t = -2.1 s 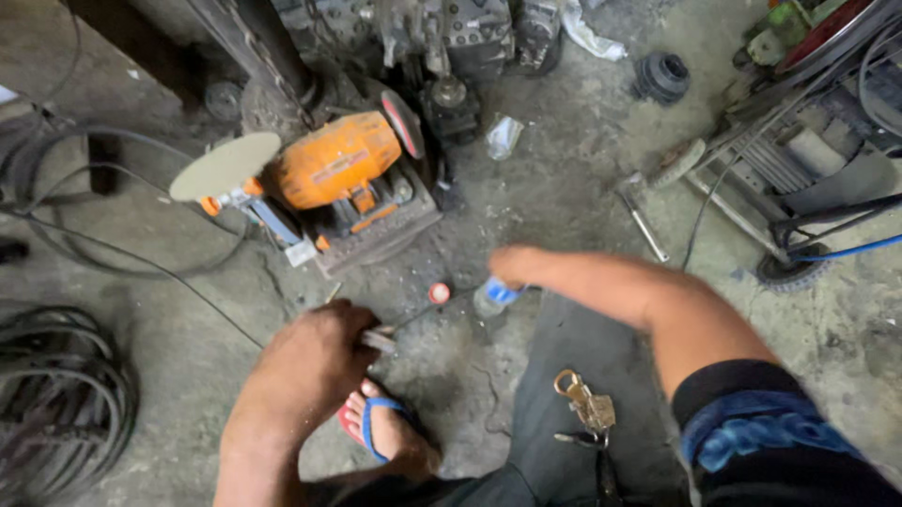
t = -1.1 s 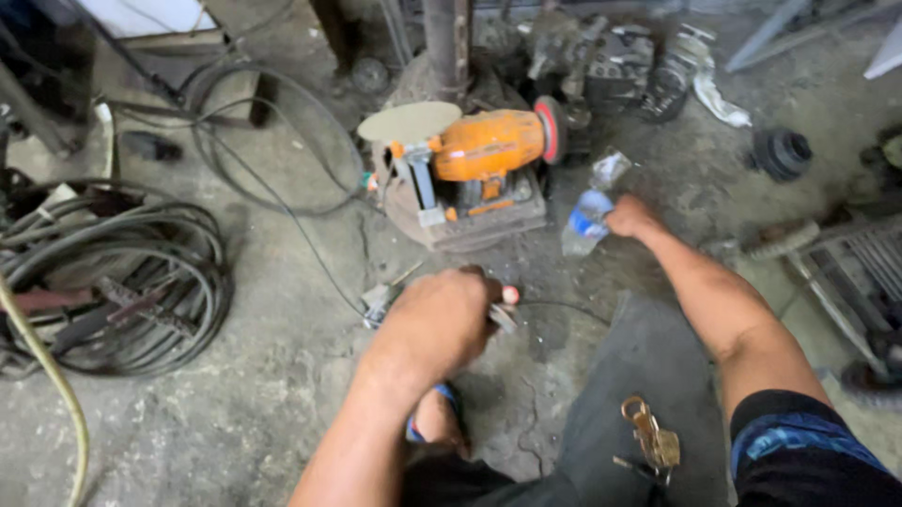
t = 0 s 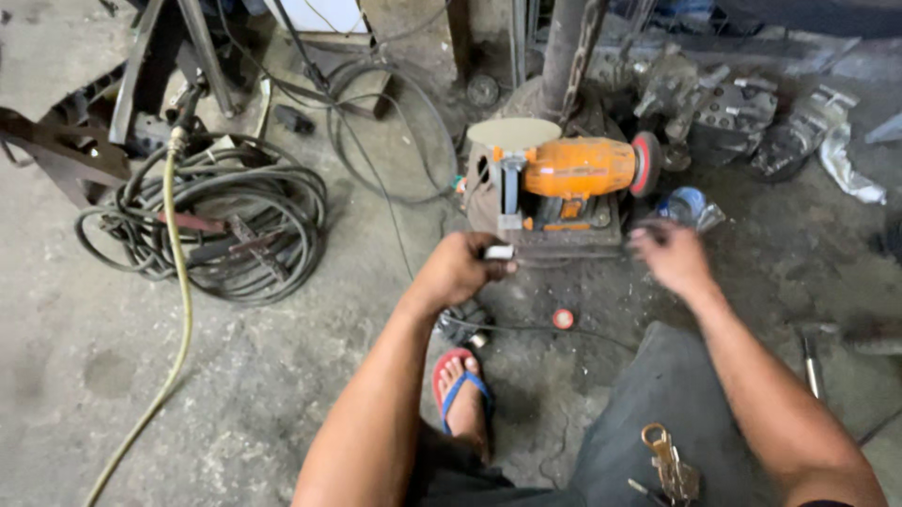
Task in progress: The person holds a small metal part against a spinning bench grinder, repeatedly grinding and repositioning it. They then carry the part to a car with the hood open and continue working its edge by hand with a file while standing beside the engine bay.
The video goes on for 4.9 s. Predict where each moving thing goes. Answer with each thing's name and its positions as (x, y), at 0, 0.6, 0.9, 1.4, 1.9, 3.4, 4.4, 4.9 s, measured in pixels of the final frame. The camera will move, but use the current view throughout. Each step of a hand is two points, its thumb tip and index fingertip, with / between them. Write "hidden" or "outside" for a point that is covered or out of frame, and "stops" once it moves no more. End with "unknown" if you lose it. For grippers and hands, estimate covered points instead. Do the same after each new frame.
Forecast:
bent silver metal tube: (498, 252) (566, 272) (659, 253) (682, 245) (682, 248) (569, 216) stops
short silver metal piece: hidden (534, 248) (612, 231) (629, 234) (630, 238) (532, 242) (527, 247) (526, 249)
left hand: (511, 270)/(506, 258) (560, 264)/(557, 257) (643, 230)/(639, 235) (658, 228)/(657, 237) (658, 232)/(654, 239) (543, 230)/(554, 231) (539, 232)/(551, 237) (537, 234)/(549, 237)
right hand: (631, 225)/(629, 221) (555, 289)/(558, 261) (643, 246)/(646, 237) (673, 223)/(664, 227) (677, 229)/(668, 232) (559, 219)/(564, 221) (563, 221)/(565, 229) (560, 221)/(563, 232)

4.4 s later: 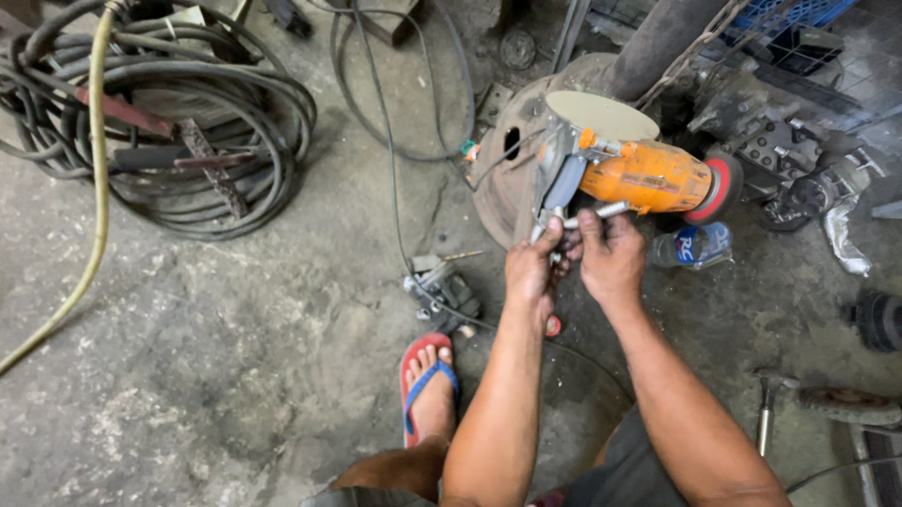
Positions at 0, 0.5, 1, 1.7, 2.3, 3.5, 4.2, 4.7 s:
bent silver metal tube: (593, 215) (592, 216) (592, 219) (594, 221) (591, 227) (694, 276) (693, 282) (690, 273)
short silver metal piece: (537, 232) (536, 233) (534, 235) (535, 234) (534, 237) (644, 260) stops
left hand: (556, 219)/(565, 227) (554, 221)/(563, 227) (553, 221)/(564, 230) (553, 219)/(564, 227) (552, 224)/(561, 232) (670, 257)/(667, 268) (670, 260)/(664, 274) (665, 258)/(659, 275)
right hand: (585, 213)/(582, 222) (585, 212)/(581, 225) (585, 215)/(580, 228) (588, 216)/(582, 228) (586, 227)/(580, 233) (701, 267)/(684, 265) (699, 274)/(685, 268) (691, 268)/(687, 268)

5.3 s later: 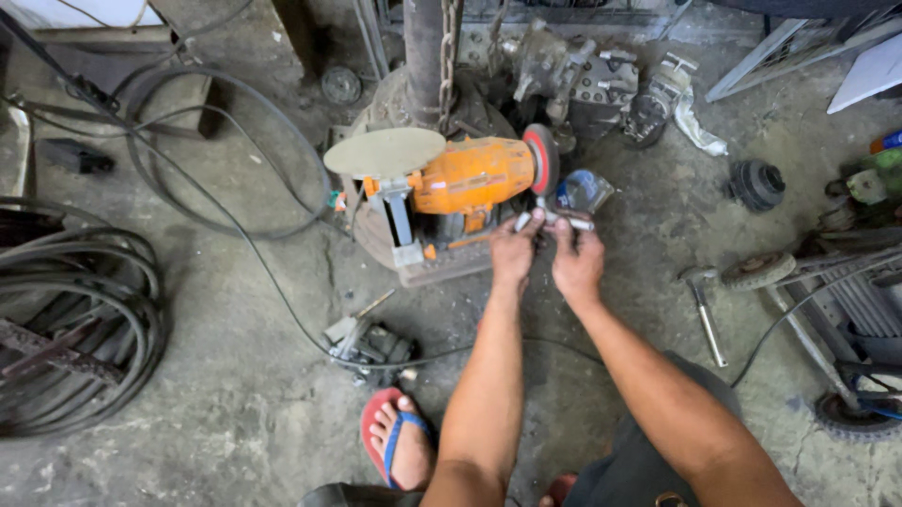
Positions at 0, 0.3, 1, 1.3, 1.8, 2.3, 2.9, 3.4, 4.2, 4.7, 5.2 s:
bent silver metal tube: (564, 218) (564, 221) (562, 221) (561, 223) (559, 224) (558, 212) (558, 200) (551, 201) (549, 210) (539, 210) (538, 212)
right hand: (560, 215)/(556, 211) (561, 215)/(555, 210) (557, 216)/(553, 212) (559, 219)/(555, 213) (556, 222)/(556, 212) (557, 205)/(553, 207) (560, 185)/(551, 184) (556, 182)/(544, 189) (555, 193)/(564, 190) (545, 215)/(543, 198) (542, 214)/(541, 198)

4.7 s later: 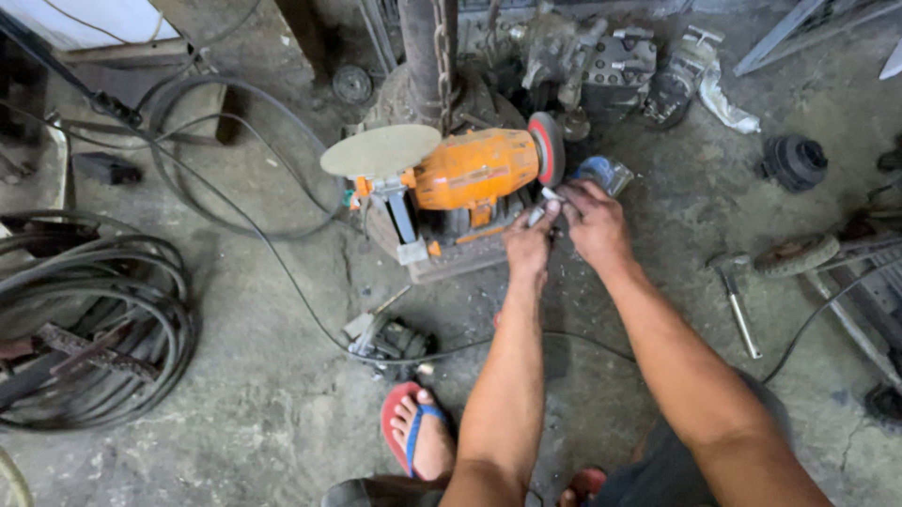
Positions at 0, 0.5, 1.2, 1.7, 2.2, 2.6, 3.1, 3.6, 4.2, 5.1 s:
bent silver metal tube: (557, 199) (556, 200) (558, 199) (557, 200) (556, 202) (561, 200) (559, 203) (564, 214) stops
right hand: (563, 203)/(560, 186) (560, 202)/(558, 186) (562, 202)/(559, 186) (559, 201)/(558, 186) (557, 201)/(556, 187) (561, 200)/(561, 186) (556, 202)/(555, 188) (557, 201)/(557, 192) (557, 197)/(547, 200) (558, 197)/(550, 207)

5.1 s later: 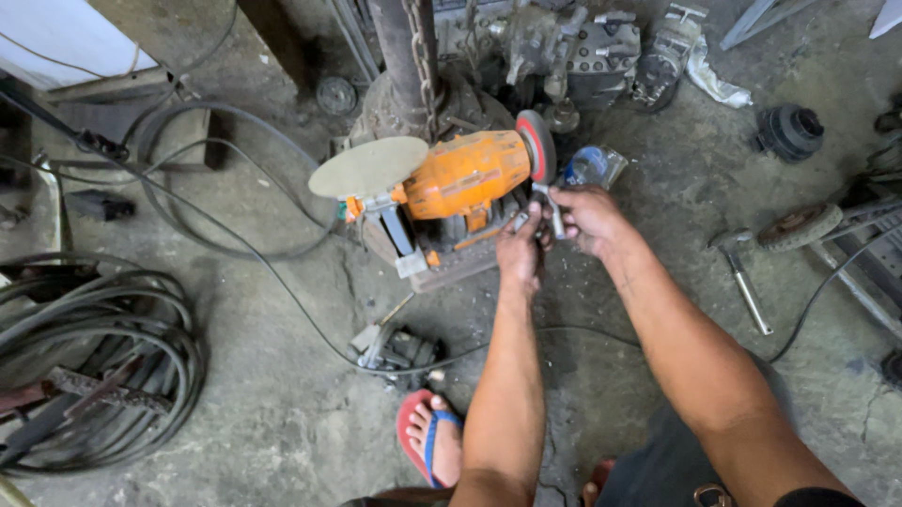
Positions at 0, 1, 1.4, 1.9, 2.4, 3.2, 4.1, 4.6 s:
bent silver metal tube: (552, 207) (549, 211) (554, 214) (559, 210) (557, 202) (557, 194) stops
right hand: (550, 187)/(543, 198) (546, 189)/(540, 201) (550, 193)/(543, 203) (561, 223)/(561, 196) (556, 213)/(560, 192) (558, 195)/(561, 190) (565, 183)/(567, 183) (564, 178)/(567, 180)

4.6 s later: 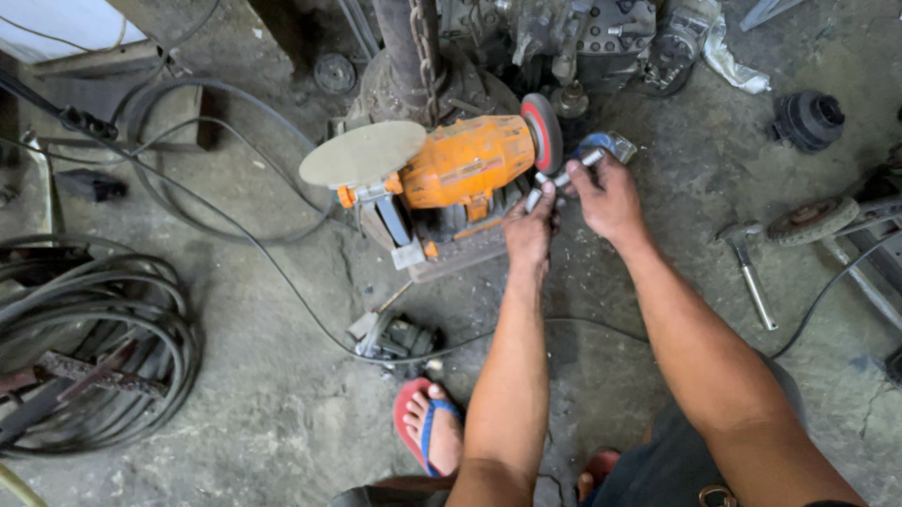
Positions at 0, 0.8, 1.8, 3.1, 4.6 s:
bent silver metal tube: (568, 175) (565, 173) (567, 173) (562, 178) (550, 181)
right hand: (572, 163)/(575, 166) (570, 159)/(575, 168) (572, 151)/(570, 165) (575, 155)/(567, 162) (564, 189)/(560, 171)

